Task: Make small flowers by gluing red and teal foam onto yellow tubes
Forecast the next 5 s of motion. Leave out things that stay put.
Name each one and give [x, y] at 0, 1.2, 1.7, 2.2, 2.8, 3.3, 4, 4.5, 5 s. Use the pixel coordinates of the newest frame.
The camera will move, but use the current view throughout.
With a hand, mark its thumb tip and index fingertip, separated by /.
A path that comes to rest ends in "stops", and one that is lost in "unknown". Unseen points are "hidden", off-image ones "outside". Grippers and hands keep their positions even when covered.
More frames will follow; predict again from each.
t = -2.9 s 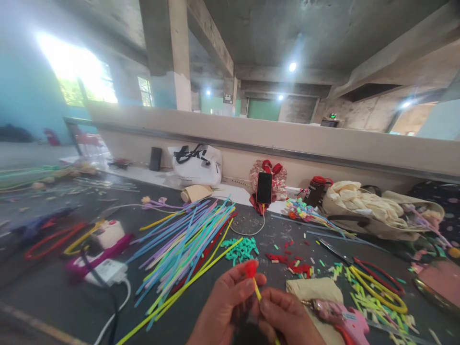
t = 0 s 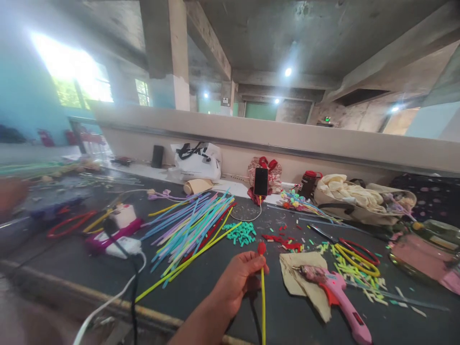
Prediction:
yellow stem with red flower bud: [262, 283] [264, 284] [257, 275] [235, 277] [236, 275] [236, 277] [243, 304] [232, 276] [231, 271]
left hand: [266, 258]/[264, 269] [264, 261]/[264, 269] [259, 257]/[258, 264] [239, 244]/[237, 251] [241, 246]/[239, 252] [244, 248]/[240, 255] [255, 289]/[247, 290] [239, 252]/[236, 263] [238, 251]/[236, 263]

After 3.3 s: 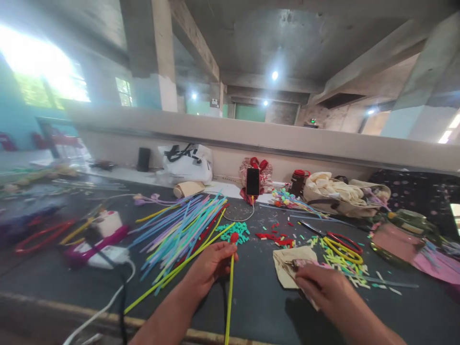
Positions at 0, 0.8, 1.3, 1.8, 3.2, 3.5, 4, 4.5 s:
yellow stem with red flower bud: [231, 276] [240, 302] [228, 275] [227, 270] [211, 263] [213, 265] [216, 266] [221, 264]
left hand: [239, 247]/[236, 254] [251, 286]/[243, 288] [234, 251]/[231, 262] [233, 250]/[231, 262] [214, 238]/[211, 245] [215, 239]/[215, 244] [217, 242]/[218, 249] [226, 239]/[224, 246]
right hand: [302, 281]/[299, 291] [305, 238]/[300, 244] [237, 240]/[239, 236] [232, 239]/[234, 236] [226, 236]/[224, 239] [252, 218]/[249, 218] [239, 230]/[241, 227] [247, 226]/[244, 231]

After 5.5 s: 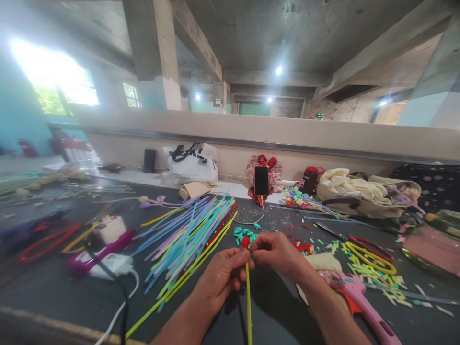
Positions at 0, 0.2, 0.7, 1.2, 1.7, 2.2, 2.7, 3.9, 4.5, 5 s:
small teal foam piece: hidden hidden hidden [249, 246] [246, 248] [254, 254] hidden [258, 270] stops
left hand: [252, 252]/[250, 261] [250, 250]/[248, 259] [249, 253]/[248, 260] [251, 255]/[250, 262] [247, 253]/[247, 265] [243, 253]/[246, 253] [243, 256]/[247, 256] [247, 257]/[247, 255] stops
right hand: [257, 257]/[252, 258] [255, 257]/[249, 258] [253, 257]/[249, 257] [251, 253]/[253, 258] [246, 251]/[251, 257] [258, 260]/[259, 265] [261, 271]/[256, 276] [376, 249]/[378, 258] [374, 296]/[388, 314] [375, 303]/[371, 303]

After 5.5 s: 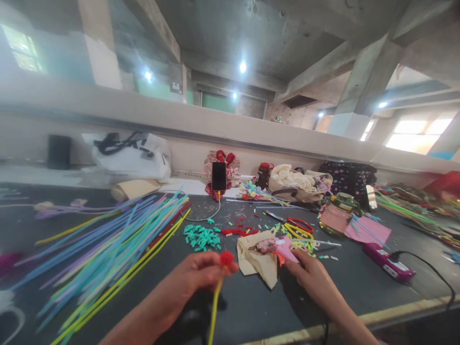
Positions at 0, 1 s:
pink hot glue gun: [283, 250] [303, 223]
right hand: [287, 259]/[284, 258] [300, 237]/[299, 230]

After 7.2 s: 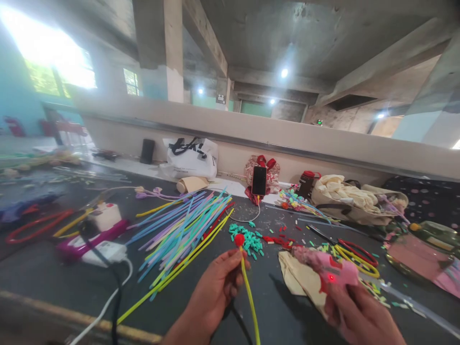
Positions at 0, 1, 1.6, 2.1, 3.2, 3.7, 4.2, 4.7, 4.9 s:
yellow stem with red flower bud: [246, 280] [230, 287] [247, 302] [280, 294] [273, 299] [272, 300] stops
pink hot glue gun: [335, 273] [316, 263] stops
small teal foam piece: hidden hidden [283, 273] hidden [276, 294] [274, 297] hidden hidden hidden
left hand: [243, 256]/[245, 257] [238, 259]/[240, 265] [260, 279]/[262, 287] [277, 293]/[275, 307] [268, 296]/[269, 315] [268, 299]/[268, 317] [267, 298]/[266, 317] [265, 302]/[266, 318] [264, 303]/[265, 319]
right hand: [326, 285]/[328, 306] [250, 266]/[248, 272] [289, 279]/[282, 277] [297, 277]/[299, 287] [287, 292]/[287, 301] [282, 294]/[281, 301] [279, 291]/[279, 299] [278, 293]/[280, 302] [277, 292]/[280, 305]

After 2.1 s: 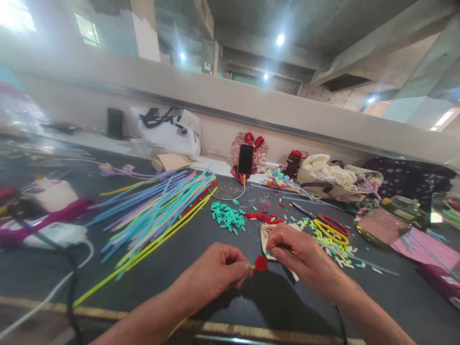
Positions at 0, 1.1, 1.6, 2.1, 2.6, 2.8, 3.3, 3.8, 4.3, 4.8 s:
yellow stem with red flower bud: [255, 266] [249, 271] [247, 273] [246, 273] [245, 274] [244, 274] [244, 273] [237, 256] [237, 256] [241, 251]
small teal foam piece: hidden [251, 267] [249, 270] hidden hidden hidden hidden [242, 248] stops
left hand: [252, 266]/[250, 279] [244, 269]/[244, 285] [244, 272]/[242, 287] [243, 271]/[241, 288] [240, 274]/[240, 288] [240, 275]/[240, 289] [240, 272]/[240, 285] [238, 252]/[237, 265] [237, 253]/[240, 264] [242, 247]/[237, 266]
right hand: [273, 251]/[274, 260] [262, 265]/[262, 273] [257, 266]/[257, 273] [254, 264]/[255, 271] [254, 266]/[255, 274] [252, 265]/[255, 276] [253, 265]/[253, 276] [253, 252]/[250, 232] [245, 254]/[240, 235] [244, 255]/[240, 239]

